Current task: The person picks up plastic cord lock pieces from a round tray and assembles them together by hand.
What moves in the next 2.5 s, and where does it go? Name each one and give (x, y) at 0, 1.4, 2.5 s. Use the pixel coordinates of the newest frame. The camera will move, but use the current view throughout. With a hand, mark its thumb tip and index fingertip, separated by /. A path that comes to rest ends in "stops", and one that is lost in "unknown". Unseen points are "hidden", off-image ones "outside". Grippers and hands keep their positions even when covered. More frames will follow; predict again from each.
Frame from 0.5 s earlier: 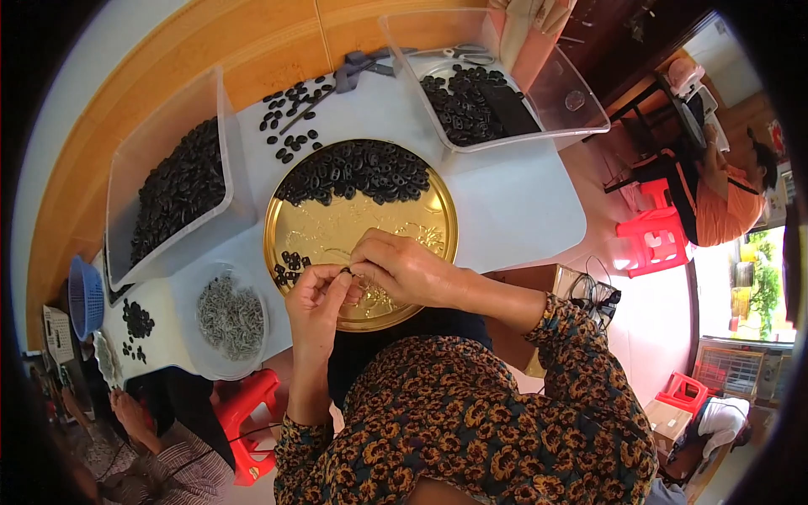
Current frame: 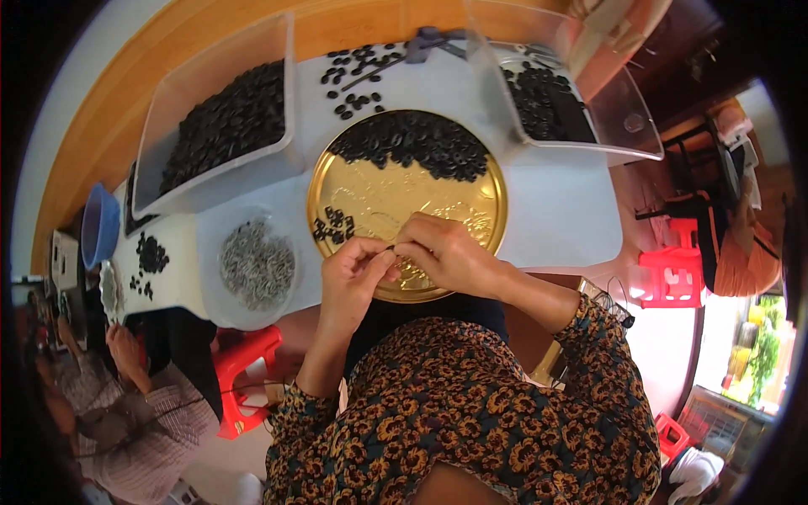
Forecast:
small black plastic cord lock piece: (390, 249) (375, 227) (369, 237)
left hand: (388, 253)/(387, 250) (372, 232)/(373, 227) (367, 243)/(369, 236)
right hand: (401, 255)/(407, 248) (396, 173)/(393, 161) (394, 189)/(398, 179)

